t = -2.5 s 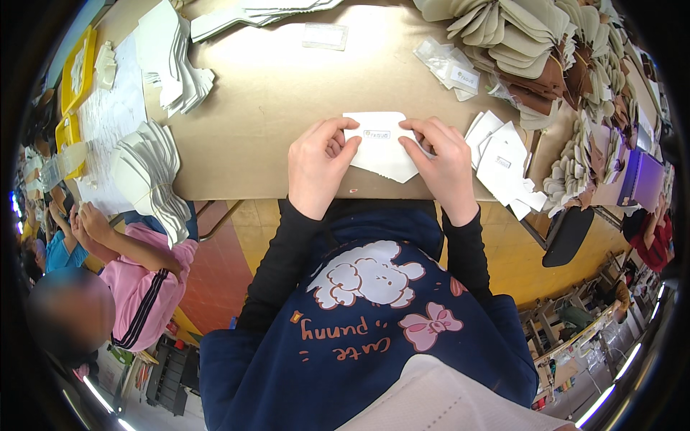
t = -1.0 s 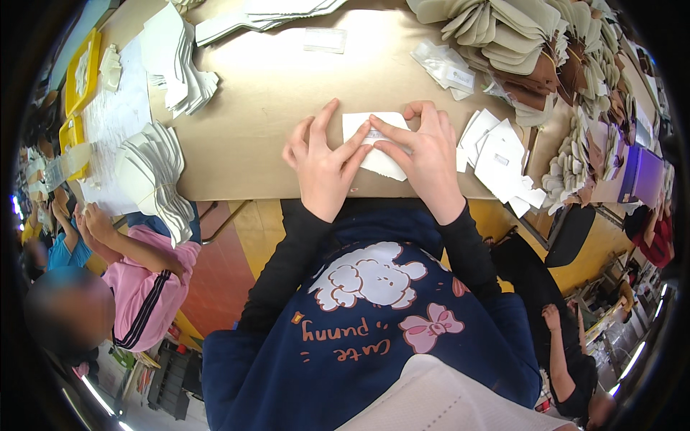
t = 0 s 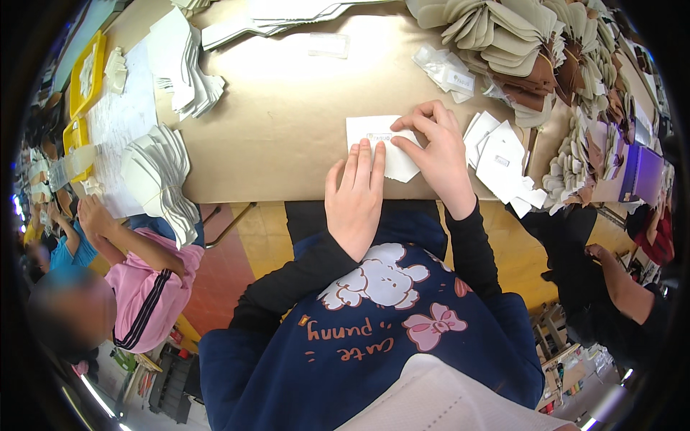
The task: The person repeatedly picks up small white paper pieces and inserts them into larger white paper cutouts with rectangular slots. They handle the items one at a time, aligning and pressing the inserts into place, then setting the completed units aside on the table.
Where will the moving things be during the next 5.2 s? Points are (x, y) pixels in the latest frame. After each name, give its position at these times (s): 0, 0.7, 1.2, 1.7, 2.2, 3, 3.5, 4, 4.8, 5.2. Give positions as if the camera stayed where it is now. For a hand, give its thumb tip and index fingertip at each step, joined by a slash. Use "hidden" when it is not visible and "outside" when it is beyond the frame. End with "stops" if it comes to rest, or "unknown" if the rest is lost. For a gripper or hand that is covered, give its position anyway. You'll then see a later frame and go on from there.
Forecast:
white slotted cutout piece: (384, 147) (384, 148) (383, 148) (383, 146) (390, 164) outside outside stops
small white printed label: (378, 137) (379, 138) (379, 137) (378, 136) (389, 157) (325, 42) outside stops
white slotted cutout piece: (500, 165) (500, 165) (500, 165) (500, 165) (500, 165) (494, 155) (385, 153) (452, 140) (460, 143) (455, 138)
small white printed label: (329, 45) (329, 45) (329, 45) (329, 45) (329, 45) (329, 45) (329, 45) (338, 40) (380, 113) (375, 112)
left hand: (370, 181)/(376, 145) (359, 181)/(369, 142) (364, 184)/(373, 143) (359, 160)/(356, 134) (379, 160)/(350, 124) (288, 27)/(287, 9) (341, 111)/(341, 91) (360, 79)/(360, 61) (363, 122)/(376, 100) (363, 125)/(375, 100)
right hand: (399, 141)/(400, 128) (398, 142)/(400, 128) (397, 141)/(399, 127) (405, 143)/(408, 113) (401, 160)/(407, 134) (463, 163)/(472, 139) (407, 158)/(410, 129) (469, 152)/(477, 133) (477, 155)/(486, 134) (474, 149)/(483, 128)

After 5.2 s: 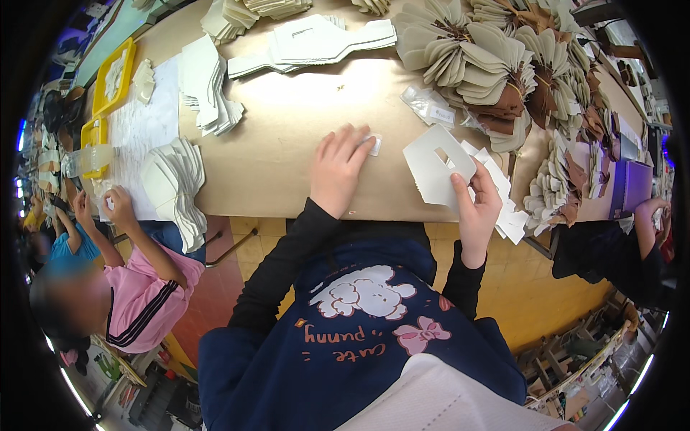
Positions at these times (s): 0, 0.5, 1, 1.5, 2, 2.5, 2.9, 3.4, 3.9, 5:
white slotted cutout piece: (438, 165) (430, 161) (418, 157) (394, 158) (373, 153) stops
left hand: (360, 155)/(370, 133) (394, 179)/(383, 140) (353, 136)/(349, 128) (350, 133)/(348, 118) (348, 150)/(321, 124) (352, 155)/(345, 144) (351, 154)/(346, 142) (351, 154)/(346, 142) (351, 153)/(347, 142) (352, 151)/(357, 141)
right hand: (455, 174)/(463, 156) (447, 171)/(456, 152) (441, 163)/(443, 143) (417, 159)/(419, 140) (393, 145)/(389, 126) (394, 147)/(390, 139) (395, 147)/(389, 138) (395, 146)/(390, 137) (394, 146)/(390, 139) (399, 151)/(381, 143)

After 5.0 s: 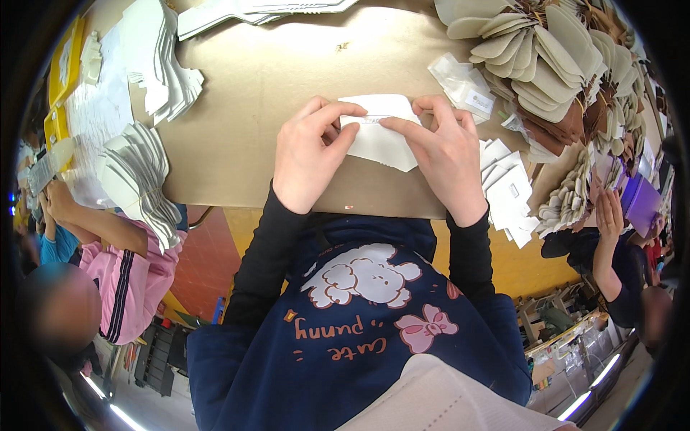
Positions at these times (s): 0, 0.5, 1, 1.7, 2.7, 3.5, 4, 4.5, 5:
left hand: (352, 128)/(360, 115) (352, 126)/(358, 113) (350, 129)/(370, 122) (357, 127)/(356, 104) (351, 119)/(335, 122) (353, 115)/(340, 114) (360, 125)/(345, 116) (364, 131)/(356, 117) (368, 128)/(359, 115)
right hand: (413, 133)/(391, 122) (409, 128)/(399, 118) (408, 128)/(408, 113) (396, 129)/(400, 111) (394, 128)/(386, 122) (393, 129)/(386, 120) (391, 130)/(397, 112) (394, 137)/(394, 124) (397, 137)/(393, 129)

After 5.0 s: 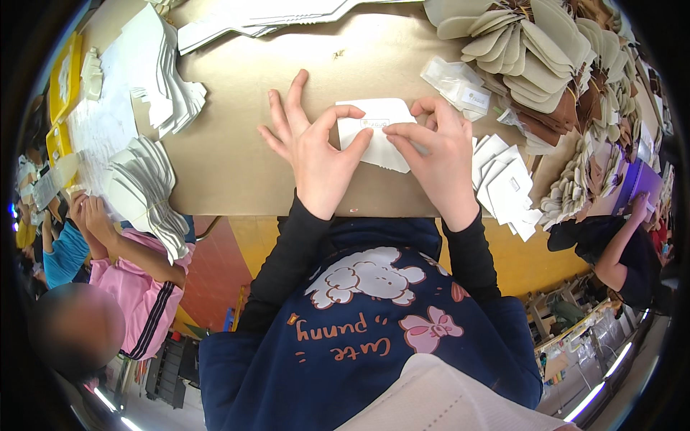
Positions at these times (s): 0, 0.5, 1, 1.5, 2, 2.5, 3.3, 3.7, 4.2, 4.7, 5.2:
white slotted cutout piece: (378, 134) (378, 133) (379, 139) (402, 198) (395, 208) (397, 207) (400, 196) (400, 192) (431, 170) (433, 145) (433, 175)
small white printed label: (375, 123) (374, 122) (374, 131) (405, 190) (396, 201) (398, 200) (404, 187) (403, 182) hidden hidden hidden
left hand: (368, 132)/(358, 120) (375, 131)/(357, 111) (370, 142)/(344, 101) (412, 216)/(354, 105) (404, 232)/(361, 152) (406, 232)/(364, 155) (383, 211)/(383, 174) (385, 209)/(385, 174) (421, 199)/(415, 176) (412, 170)/(409, 159) (403, 189)/(409, 175)
right hand: (396, 139)/(392, 132) (404, 139)/(405, 116) (396, 137)/(406, 113) (437, 200)/(440, 191) (425, 225)/(431, 210) (426, 225)/(432, 211) (431, 214)/(433, 203) (431, 205)/(431, 190) (442, 184)/(442, 170) (455, 137)/(456, 136) (450, 177)/(454, 172)

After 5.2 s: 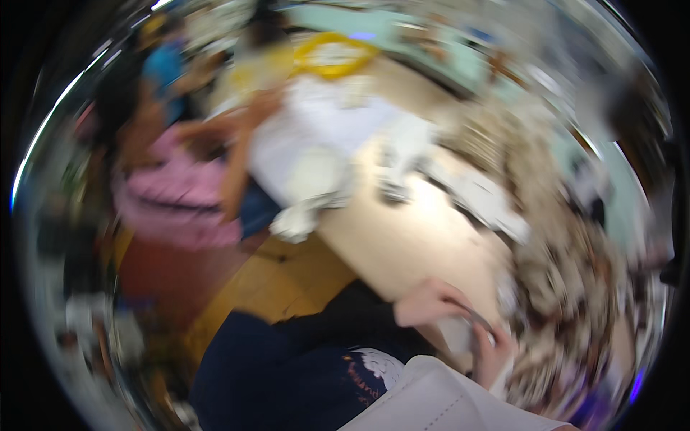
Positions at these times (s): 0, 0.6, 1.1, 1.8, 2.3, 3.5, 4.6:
white slotted cutout piece: (466, 329) (423, 311) (426, 305) (505, 369) (498, 362) stops
left hand: (464, 312)/(469, 309) (437, 306)/(440, 302) (434, 293)/(434, 288) (416, 258)/(424, 249) (435, 267)/(442, 259) (452, 260)/(459, 240) unknown
right hand: (474, 333)/(477, 333) (451, 320)/(450, 317) (460, 322)/(463, 317) (521, 382)/(536, 375) (471, 311)/(477, 301) (481, 354)/(489, 353) (446, 312)/(455, 296)

